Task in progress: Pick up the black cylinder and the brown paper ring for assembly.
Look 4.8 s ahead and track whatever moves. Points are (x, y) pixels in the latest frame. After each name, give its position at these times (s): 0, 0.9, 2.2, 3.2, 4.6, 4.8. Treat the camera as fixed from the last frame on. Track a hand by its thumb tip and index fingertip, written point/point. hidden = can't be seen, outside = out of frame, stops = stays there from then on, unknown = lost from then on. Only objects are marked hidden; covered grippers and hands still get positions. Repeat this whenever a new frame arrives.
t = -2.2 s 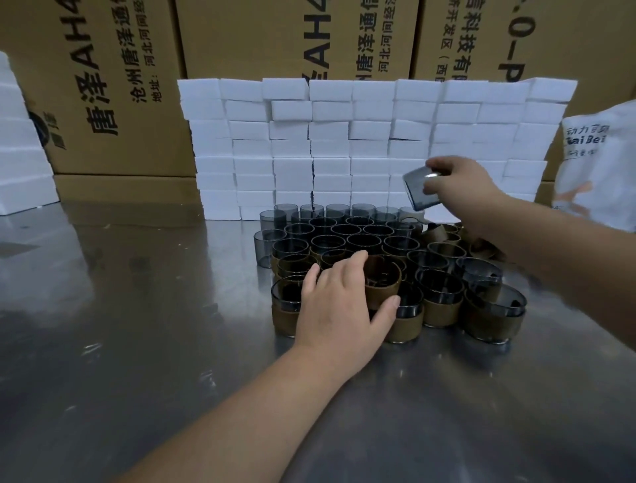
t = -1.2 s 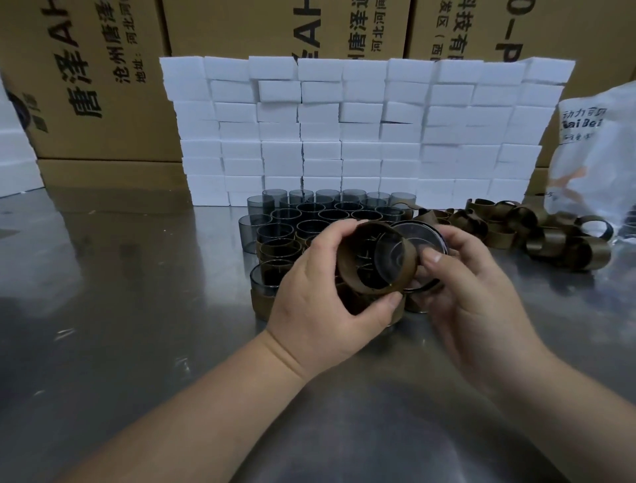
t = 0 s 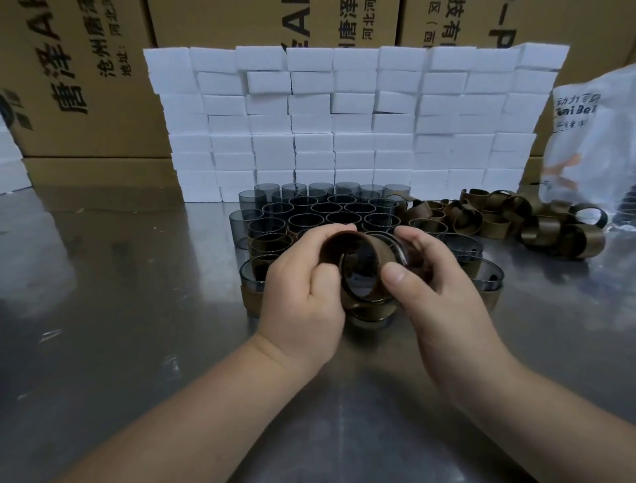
smoky black glass cylinder: (380, 263) (393, 262) (392, 261) (379, 246) (367, 276) (364, 278)
brown paper ring with emblem: (357, 267) (386, 261) (390, 260) (381, 251) (370, 286) (368, 292)
left hand: (327, 262)/(360, 227) (360, 235)/(371, 220) (359, 215)/(379, 222) (347, 240)/(358, 213) (359, 258)/(359, 259) (359, 262)/(348, 270)
right hand: (380, 283)/(380, 229) (385, 303)/(388, 218) (409, 296)/(390, 229) (414, 271)/(371, 216) (361, 320)/(364, 233) (369, 317)/(354, 241)

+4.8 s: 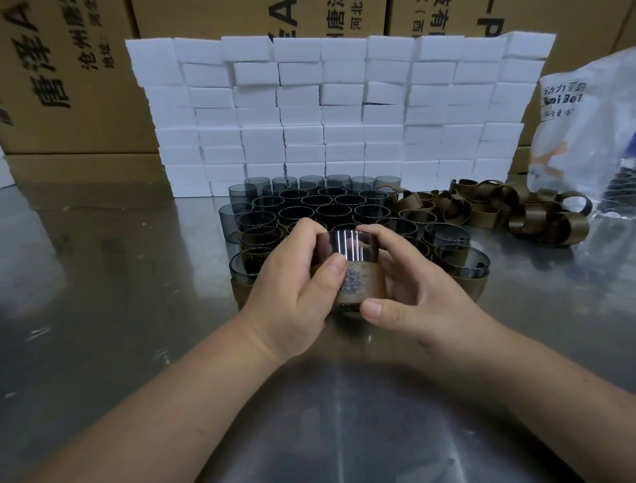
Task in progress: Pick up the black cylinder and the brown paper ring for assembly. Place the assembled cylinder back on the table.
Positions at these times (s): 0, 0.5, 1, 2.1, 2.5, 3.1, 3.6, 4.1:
smoky black glass cylinder: (351, 267) (349, 275) (349, 280) (350, 284) (350, 284) (353, 266) (389, 209) (388, 172)
brown paper ring with emblem: (355, 281) (353, 284) (353, 281) (352, 284) (351, 284) (351, 286) (385, 217) (385, 176)
left hand: (345, 252)/(336, 260) (343, 251)/(325, 271) (343, 250)/(327, 276) (332, 243)/(322, 278) (330, 239)/(336, 268) (315, 232)/(320, 198) (331, 256)/(328, 246) (332, 248)/(322, 226)
right hand: (355, 305)/(341, 231) (354, 306)/(340, 247) (356, 304)/(346, 252) (355, 308)/(346, 257) (351, 311)/(345, 256) (352, 290)/(363, 252) (391, 213)/(405, 199) (384, 162)/(398, 157)

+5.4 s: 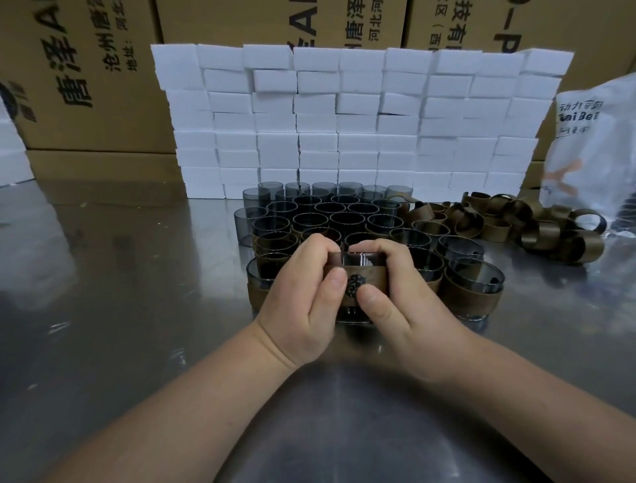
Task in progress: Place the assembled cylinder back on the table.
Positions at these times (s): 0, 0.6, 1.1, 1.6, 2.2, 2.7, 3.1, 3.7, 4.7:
smoky black glass cylinder: (356, 286) (351, 273) (424, 177) (409, 201) (410, 220) (411, 221) (411, 221) (411, 221) hidden
brown paper ring with emblem: (357, 286) (353, 281) (418, 183) (405, 208) (408, 226) hidden hidden hidden hidden
brown paper ring: hidden hidden hidden hidden hidden hidden hidden (430, 209) (364, 222)
left hand: (344, 257)/(345, 265) (341, 251)/(340, 228) (336, 260)/(329, 258) (338, 264)/(331, 265) (338, 264)/(330, 266) (335, 272)/(327, 292) (336, 274)/(327, 292) (336, 274)/(327, 291) (381, 274)/(330, 210)
right hand: (352, 289)/(347, 248) (351, 285)/(348, 257) (420, 185)/(435, 190) (408, 204)/(419, 212) (403, 217)/(410, 226) (430, 209)/(421, 189) (407, 202)/(402, 193) (431, 208)/(425, 205) (360, 256)/(343, 250)

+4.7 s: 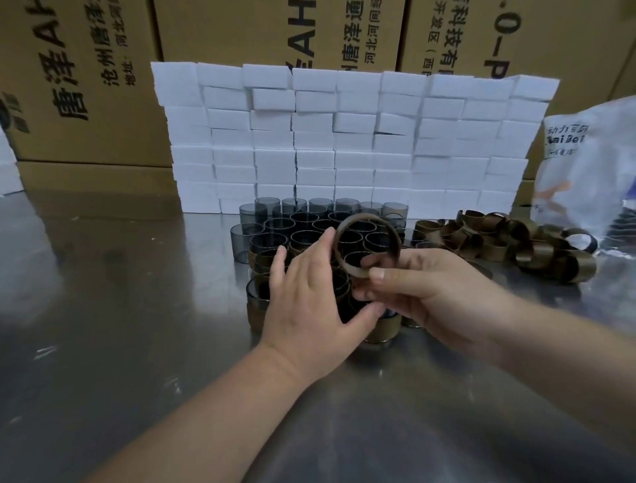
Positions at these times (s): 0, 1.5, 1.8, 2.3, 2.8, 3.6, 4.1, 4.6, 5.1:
smoky black glass cylinder: hidden (341, 230) (346, 219) (401, 226) (412, 271) (394, 274) (402, 272) (396, 262) (394, 266)
brown paper ring: (367, 245) (365, 290) (365, 289) (373, 271) (398, 275) (379, 278) (389, 279) (382, 274) (387, 280)
left hand: (384, 298)/(331, 231) (379, 299)/(353, 270) (379, 298)/(350, 266) (389, 284)/(344, 226) (390, 289)/(360, 227) (365, 291)/(355, 232) (369, 270)/(372, 247) (349, 266)/(356, 236) (355, 268)/(358, 246)
right hand: (363, 281)/(345, 273) (346, 229)/(344, 236) (335, 229)/(351, 215) (421, 199)/(416, 172) (446, 324)/(410, 227) (374, 336)/(406, 232) (383, 312)/(419, 230) (369, 313)/(411, 224) (373, 316)/(412, 236)

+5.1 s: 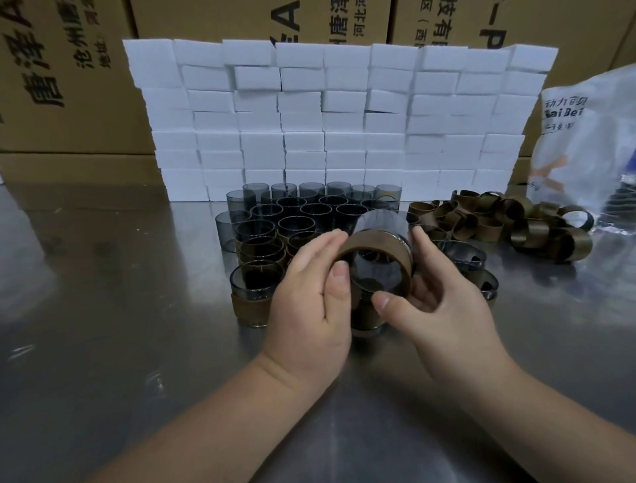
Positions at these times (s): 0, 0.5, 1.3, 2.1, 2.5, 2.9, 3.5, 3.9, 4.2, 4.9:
smoky black glass cylinder: (379, 251) (385, 252) (379, 260) (378, 261) (375, 267) (382, 255) (371, 251) (372, 252) (372, 253) (364, 278)
brown paper ring: (374, 265) (382, 266) (377, 267) (378, 262) (376, 266) (383, 253) (371, 249) (372, 250) (372, 251) (364, 291)
left hand: (338, 254)/(344, 231) (346, 256)/(354, 238) (338, 250)/(349, 239) (352, 245)/(352, 228) (342, 260)/(353, 246) (361, 262)/(358, 231) (330, 249)/(366, 251) (331, 248)/(372, 255) (336, 251)/(370, 256) (360, 292)/(355, 238)
right hand: (359, 304)/(400, 218) (375, 308)/(417, 228) (380, 300)/(408, 228) (382, 283)/(395, 229) (385, 288)/(387, 242) (395, 272)/(397, 231) (405, 265)/(370, 253) (403, 266)/(372, 260) (408, 263)/(371, 253) (378, 303)/(380, 232)

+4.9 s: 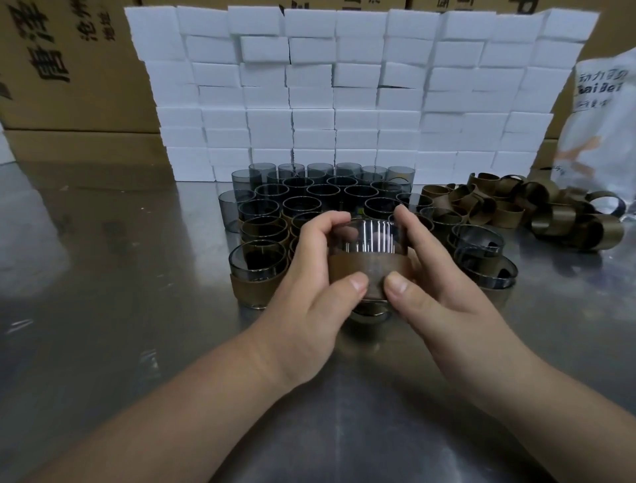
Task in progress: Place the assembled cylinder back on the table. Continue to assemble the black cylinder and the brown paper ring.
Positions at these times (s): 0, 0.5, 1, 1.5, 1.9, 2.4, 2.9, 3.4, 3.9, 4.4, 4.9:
smoky black glass cylinder: (369, 259) (365, 267) (365, 271) (365, 277) (362, 281) (357, 288) (357, 292) (375, 264) (345, 174) (342, 197) (338, 211)
brown paper ring: (369, 274) (367, 282) (367, 282) (367, 284) (365, 285) (359, 293) (359, 294) (372, 278) (340, 180) (337, 203) (336, 221)
left hand: (364, 274)/(361, 216) (366, 263)/(355, 248) (364, 257)/(348, 260) (359, 252)/(344, 267) (357, 248)/(342, 271) (352, 251)/(338, 282) (348, 253)/(335, 285) (335, 237)/(340, 199) (348, 263)/(339, 250) (349, 262)/(340, 251) (348, 263)/(338, 256)
right hand: (383, 286)/(388, 209) (374, 292)/(368, 225) (375, 291)/(365, 233) (367, 290)/(365, 237) (386, 290)/(361, 239) (370, 298)/(354, 254) (369, 304)/(353, 248) (372, 303)/(391, 268) (337, 177)/(360, 173) (333, 200)/(354, 196) (331, 202)/(346, 214)

